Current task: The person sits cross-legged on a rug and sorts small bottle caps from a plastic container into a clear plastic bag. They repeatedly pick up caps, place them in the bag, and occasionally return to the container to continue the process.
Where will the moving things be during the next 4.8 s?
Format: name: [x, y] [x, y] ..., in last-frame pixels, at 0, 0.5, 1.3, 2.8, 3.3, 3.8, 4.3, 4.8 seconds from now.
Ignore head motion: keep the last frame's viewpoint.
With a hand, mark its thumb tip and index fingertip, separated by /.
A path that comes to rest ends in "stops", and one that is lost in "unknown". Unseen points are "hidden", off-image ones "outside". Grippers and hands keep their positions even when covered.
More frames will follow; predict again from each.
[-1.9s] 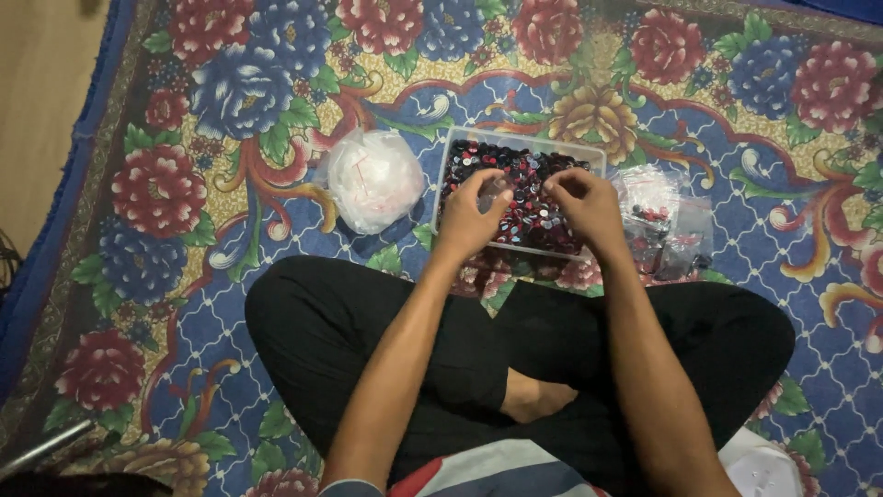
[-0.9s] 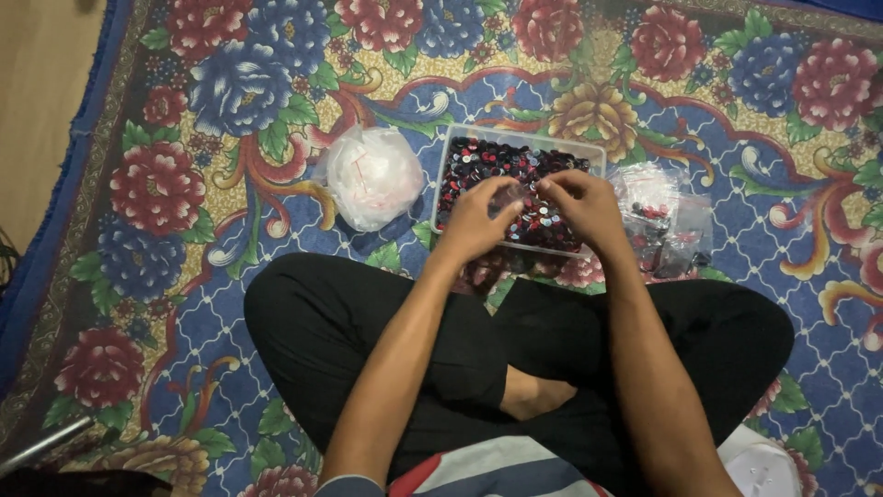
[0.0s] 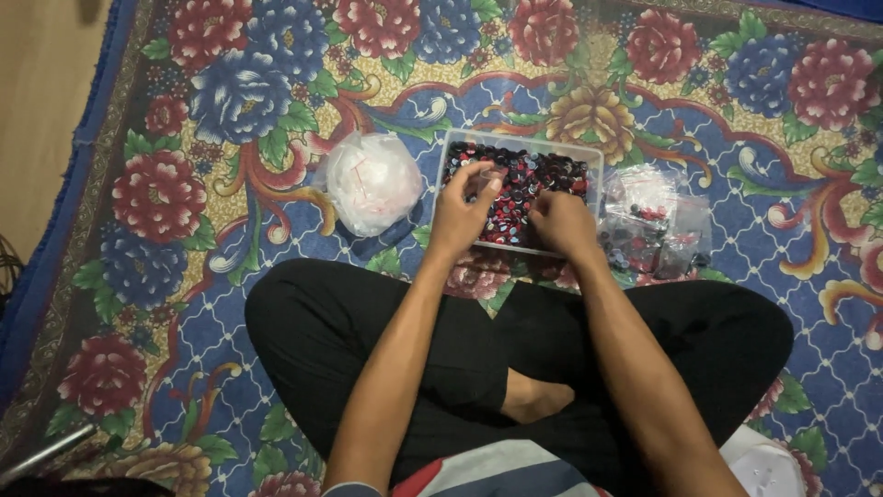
small clear zip bag: [480, 184] [489, 192] [491, 192] [497, 197] [497, 198] [500, 203] [506, 208] [501, 198]
left hand: [498, 182]/[491, 165] [506, 190]/[500, 173] [508, 194]/[502, 176] [509, 203]/[503, 181] [511, 205]/[506, 183] [511, 211]/[508, 189] [517, 216]/[514, 193] [516, 207]/[510, 184]
right hand: [530, 218]/[535, 215] [541, 204]/[538, 200] [533, 209]/[536, 205] [527, 209]/[530, 203] [528, 222]/[528, 218] [538, 205]/[536, 200] [528, 203]/[529, 196] [541, 184]/[542, 181]

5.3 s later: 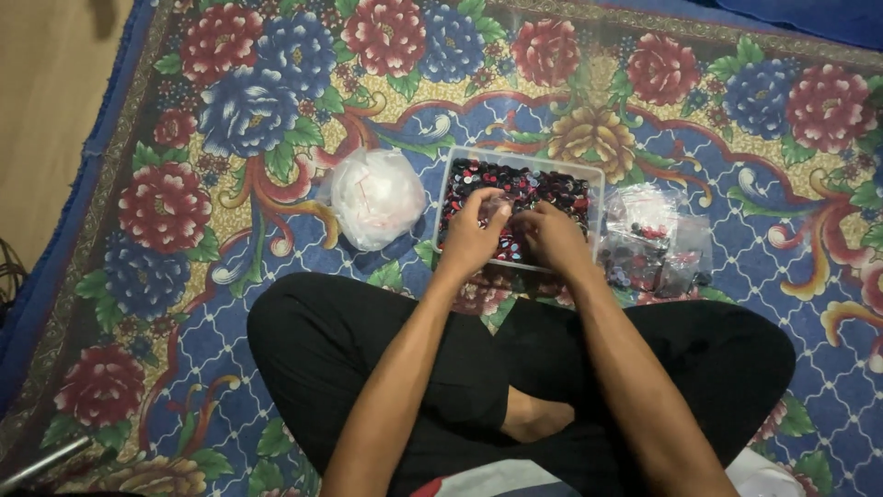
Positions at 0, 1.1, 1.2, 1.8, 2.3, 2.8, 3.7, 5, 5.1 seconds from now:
small clear zip bag: [493, 210] [502, 216] [505, 221] [508, 222] [495, 215] [500, 221] [503, 220] [508, 225] [509, 227]
left hand: [507, 209]/[502, 193] [514, 225]/[509, 205] [514, 229]/[510, 208] [513, 231]/[510, 207] [509, 219]/[502, 200] [510, 230]/[505, 207] [513, 228]/[509, 206] [517, 236]/[515, 210] [516, 238]/[514, 211]
right hand: [524, 236]/[517, 227] [537, 215]/[534, 205] [538, 210]/[536, 201] [528, 214]/[526, 205] [526, 237]/[522, 230] [532, 218]/[532, 209] [547, 204]/[546, 198] [536, 214]/[536, 207] [534, 217]/[530, 209]

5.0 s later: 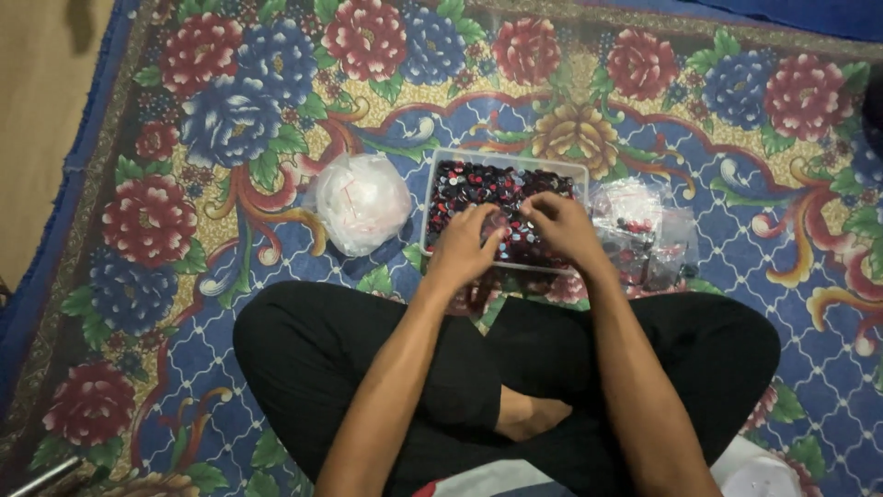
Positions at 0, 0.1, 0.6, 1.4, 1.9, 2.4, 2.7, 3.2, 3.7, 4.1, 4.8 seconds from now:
left hand: [502, 235]/[499, 210] [502, 237]/[499, 210] [502, 238]/[499, 212] [501, 227]/[497, 209] [498, 235]/[495, 210] [503, 238]/[500, 212] [498, 222]/[506, 203] [501, 214]/[507, 211] [500, 212]/[507, 210] [498, 212]/[502, 215] [479, 198]/[483, 201]
right hand: [520, 213]/[520, 206] [518, 216]/[514, 208] [531, 205]/[528, 200] [535, 234]/[540, 229] [520, 218]/[520, 213] [508, 223]/[506, 218] [513, 219]/[508, 202] [513, 214]/[515, 209] [511, 216]/[513, 216] [506, 217]/[510, 214] [498, 235]/[498, 224]

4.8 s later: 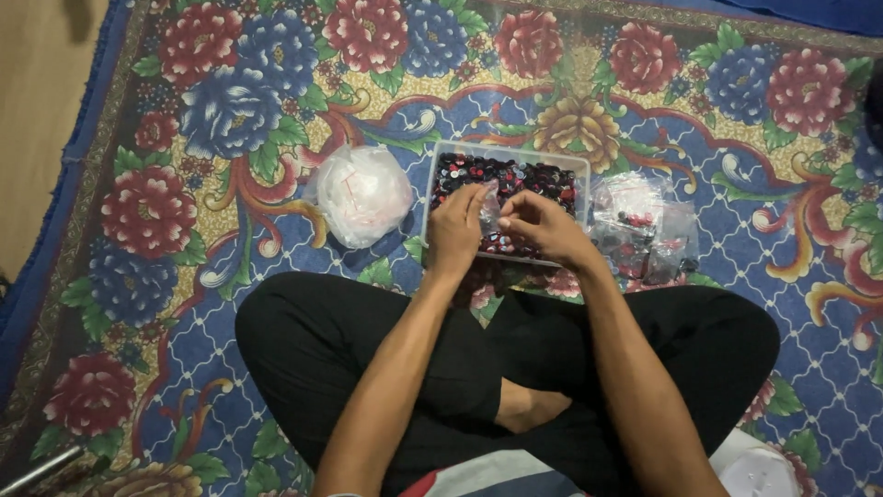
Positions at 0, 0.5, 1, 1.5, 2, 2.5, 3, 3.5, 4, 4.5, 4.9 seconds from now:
small clear zip bag: [491, 210] [502, 214] [643, 209] [650, 227] stops
small clear zip bag: hidden hidden hidden hidden [304, 162] [505, 207] [524, 226] [520, 229] [503, 228] [520, 227] [509, 234]
left hand: [482, 190]/[486, 193] [498, 197]/[499, 197] [463, 213]/[458, 220] [358, 207]/[348, 199] [333, 183]/[341, 184] [496, 205]/[495, 203] [509, 219]/[496, 207] [499, 217]/[497, 211] [489, 213]/[498, 206] [513, 250]/[516, 217] [501, 236]/[495, 209]
right hand: [501, 228]/[501, 216] [510, 220]/[511, 214] [656, 201]/[659, 186] [673, 213]/[679, 209] [663, 187]/[669, 183] [525, 236]/[534, 191] [502, 239]/[516, 209] [501, 243]/[513, 204] [504, 241]/[509, 227] [523, 222]/[534, 219] [519, 231]/[530, 226]

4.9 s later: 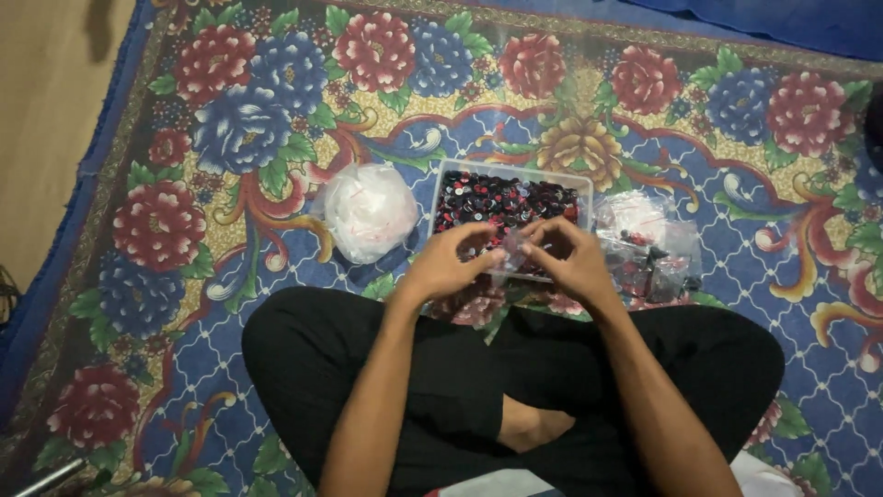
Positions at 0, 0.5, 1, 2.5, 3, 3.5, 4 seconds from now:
small clear zip bag: [510, 253] [507, 249] [509, 246] [509, 248] [479, 227] [467, 223] [491, 224]
left hand: [502, 255]/[497, 228] [513, 249]/[512, 229] [514, 251]/[511, 231] [518, 250]/[514, 231] [499, 225]/[491, 211] [485, 215]/[479, 206] [507, 232]/[500, 212]
right hand: [521, 250]/[532, 245] [514, 255]/[519, 229] [515, 254]/[523, 225] [518, 251]/[521, 231] [570, 206]/[573, 197] [527, 220]/[531, 216] [537, 216]/[537, 209]

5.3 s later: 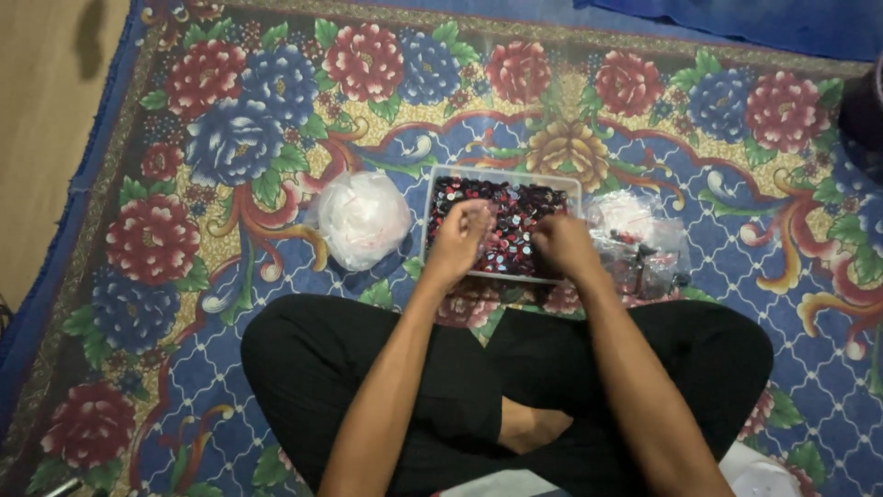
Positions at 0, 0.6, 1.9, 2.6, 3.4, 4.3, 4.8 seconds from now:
small clear zip bag: [479, 221] [475, 226] [499, 238] [481, 224] stops
left hand: [484, 210]/[482, 204] [494, 225]/[483, 208] [516, 251]/[508, 222] [497, 229]/[492, 208] stops
right hand: [533, 241]/[533, 236] [531, 231]/[532, 229] [511, 233]/[508, 223] [547, 205]/[546, 202] [519, 239]/[517, 230] [515, 241]/[519, 235] [525, 232]/[527, 230]

